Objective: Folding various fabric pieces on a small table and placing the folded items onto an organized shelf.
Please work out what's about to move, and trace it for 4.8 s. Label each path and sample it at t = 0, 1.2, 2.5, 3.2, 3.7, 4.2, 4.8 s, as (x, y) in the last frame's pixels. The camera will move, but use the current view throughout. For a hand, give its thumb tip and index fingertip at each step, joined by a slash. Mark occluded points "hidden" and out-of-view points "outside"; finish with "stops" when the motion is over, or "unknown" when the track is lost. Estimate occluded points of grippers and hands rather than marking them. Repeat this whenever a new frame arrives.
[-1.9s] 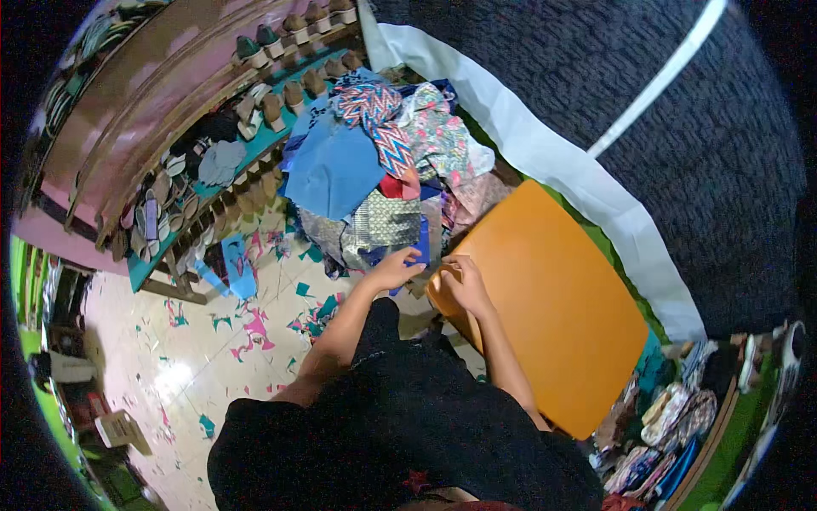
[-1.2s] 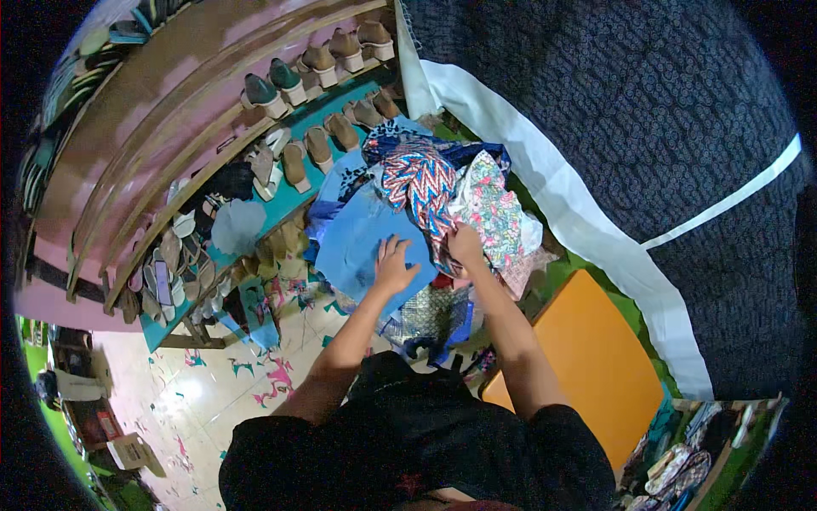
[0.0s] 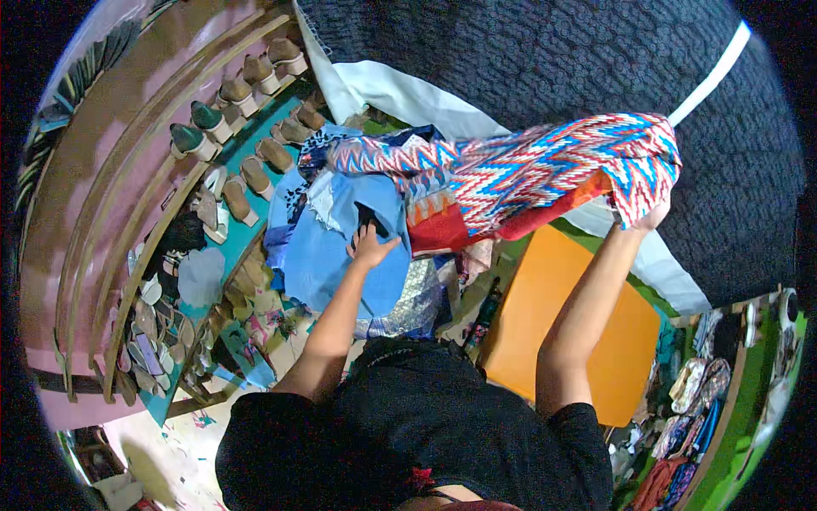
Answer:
multicolored zigzag fabric: (536, 172) (415, 214) (513, 176) (595, 309) (608, 337) (667, 302) (588, 323)
plain light blue fabric: (345, 249) (347, 242) (353, 229) stops
left hand: (399, 242)/(370, 223) (332, 215)/(343, 205) (326, 176)/(323, 173) (553, 306)/(547, 260) (551, 254)/(555, 244) (554, 198)/(551, 172) (547, 319)/(549, 309)
right hand: (668, 175)/(661, 145) (410, 183)/(423, 167) (605, 164)/(593, 149) (648, 300)/(637, 285) (665, 372)/(659, 371) (683, 414)/(680, 405) (594, 372)/(605, 370)

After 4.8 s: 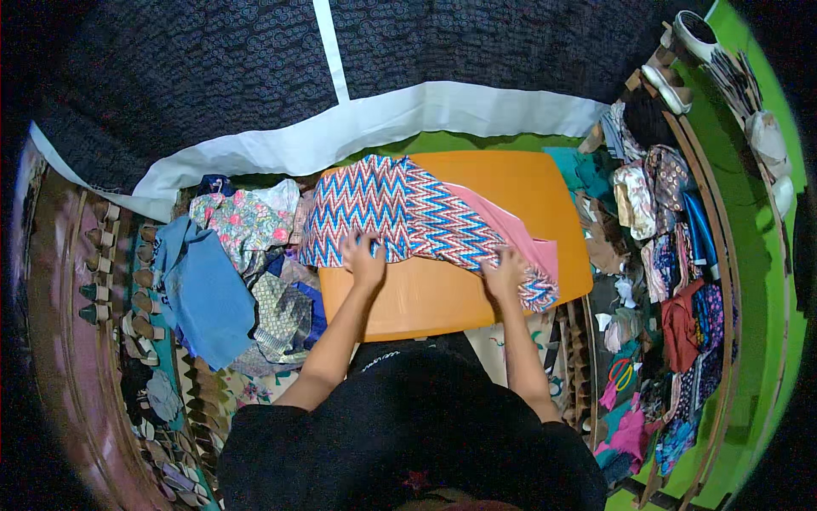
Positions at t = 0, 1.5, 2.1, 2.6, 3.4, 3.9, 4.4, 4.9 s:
multicolored zigzag fabric: (415, 224) (435, 228) (415, 128) (439, 137) (456, 233) (458, 256) (449, 263) (448, 261)
left hand: (380, 248)/(374, 238) (337, 193)/(346, 192) (292, 101)/(316, 84) (267, 151)/(285, 135) (305, 276)/(330, 265) (364, 337)/(371, 332) (291, 333)/(303, 315) (263, 335)/(270, 323)
right hand: (485, 261)/(500, 249) (499, 262)/(508, 233) (522, 148)/(525, 133) (572, 157)/(572, 143) (575, 289)/(574, 278) (576, 308)/(560, 286) (583, 305)/(577, 294) (598, 311)/(591, 301)

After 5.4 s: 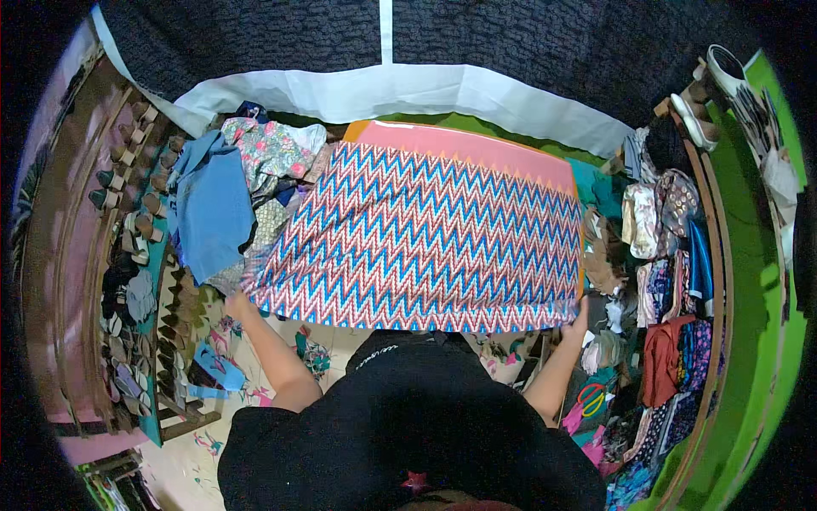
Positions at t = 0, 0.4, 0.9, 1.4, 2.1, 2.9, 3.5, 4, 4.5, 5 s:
multicolored zigzag fabric: (434, 233) (434, 226) (416, 218) (419, 217) (415, 213) (419, 187) (467, 72) (498, 66) (467, 184) (491, 83)
left hand: (233, 278)/(236, 279) (270, 256)/(266, 249) (407, 234)/(405, 225) (416, 262)/(415, 257) (394, 277)/(389, 261) (335, 180)/(354, 180) (443, 11)/(462, 13) (413, 10)/(412, 2) (363, 175)/(364, 176) (335, 34)/(334, 22)
right hand: (583, 299)/(573, 294) (567, 272)/(569, 265) (422, 221)/(423, 219) (424, 232)/(422, 233) (445, 184)/(454, 166) (447, 212)/(447, 184) (476, 114)/(487, 106) (602, 98)/(616, 103) (542, 243)/(547, 241) (632, 186)/(645, 186)

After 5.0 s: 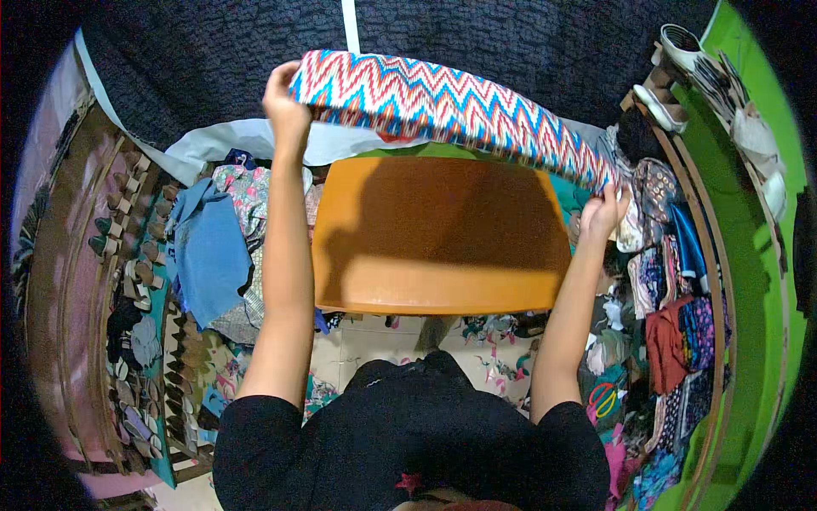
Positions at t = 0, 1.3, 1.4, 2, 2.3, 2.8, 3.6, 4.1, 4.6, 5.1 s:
multicolored zigzag fabric: (453, 109) (431, 235) (433, 230) (439, 218) (433, 219) (431, 226) (436, 211) (461, 206) (479, 222) (476, 222)
left hand: (307, 81)/(305, 70) (318, 221)/(325, 215) (326, 208)/(331, 204) (370, 204)/(358, 197) (352, 246)/(333, 249) (336, 239)/(341, 243) (373, 217)/(374, 225) (432, 196)/(431, 195) (452, 222)/(441, 221) (463, 221)/(466, 213)
right hand: (606, 183)/(620, 181) (560, 264)/(566, 259) (559, 254)/(564, 251) (502, 235)/(517, 231) (494, 269)/(518, 270) (510, 279)/(518, 280) (488, 232)/(509, 225) (466, 231)/(463, 226) (512, 246)/(511, 249) (504, 252)/(522, 248)

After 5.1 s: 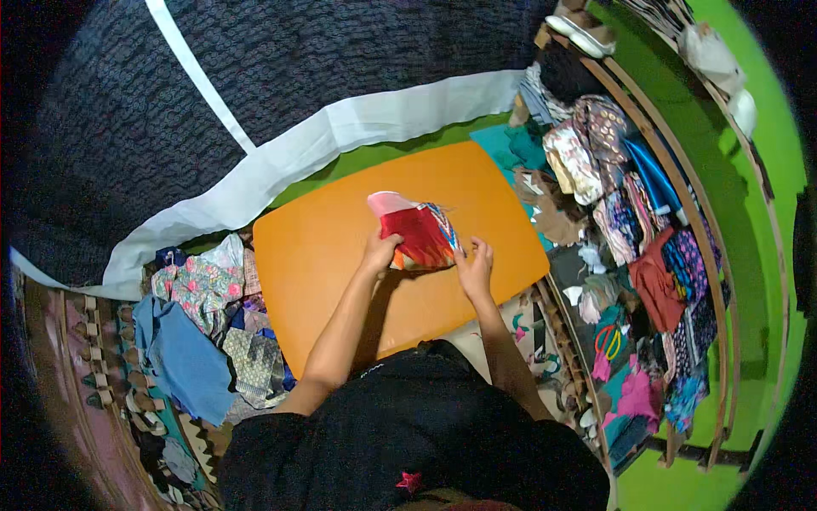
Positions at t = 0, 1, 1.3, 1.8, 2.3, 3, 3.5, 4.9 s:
multicolored zigzag fabric: (416, 235) (427, 242) (509, 282) (630, 398) (664, 407) (678, 379) (697, 362) (713, 298)
left hand: (401, 240)/(402, 228) (429, 247)/(427, 241) (498, 292)/(502, 286) (635, 399)/(638, 374) (702, 348)/(710, 344) (703, 322)/(708, 309) (697, 321)/(708, 309) (683, 334)/(695, 309)
right hand: (457, 253)/(474, 241) (479, 320)/(483, 316) (537, 342)/(538, 335) (633, 408)/(629, 395) (661, 416)/(661, 408) (682, 390)/(675, 381) (702, 368)/(701, 358) (705, 326)/(715, 323)

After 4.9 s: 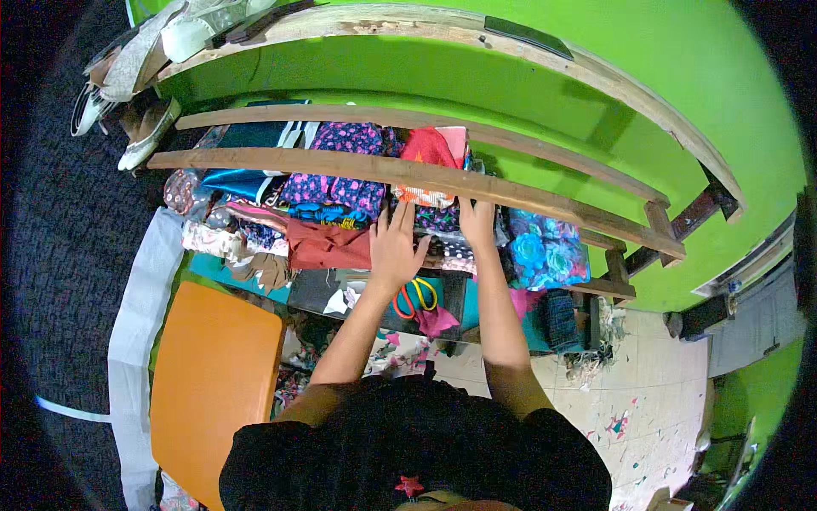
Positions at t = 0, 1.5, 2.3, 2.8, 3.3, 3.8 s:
left hand: (425, 238)/(409, 204) (244, 508)/(238, 510) outside outside outside unknown
right hand: (458, 192)/(471, 172) (240, 493)/(240, 493) outside outside outside unknown

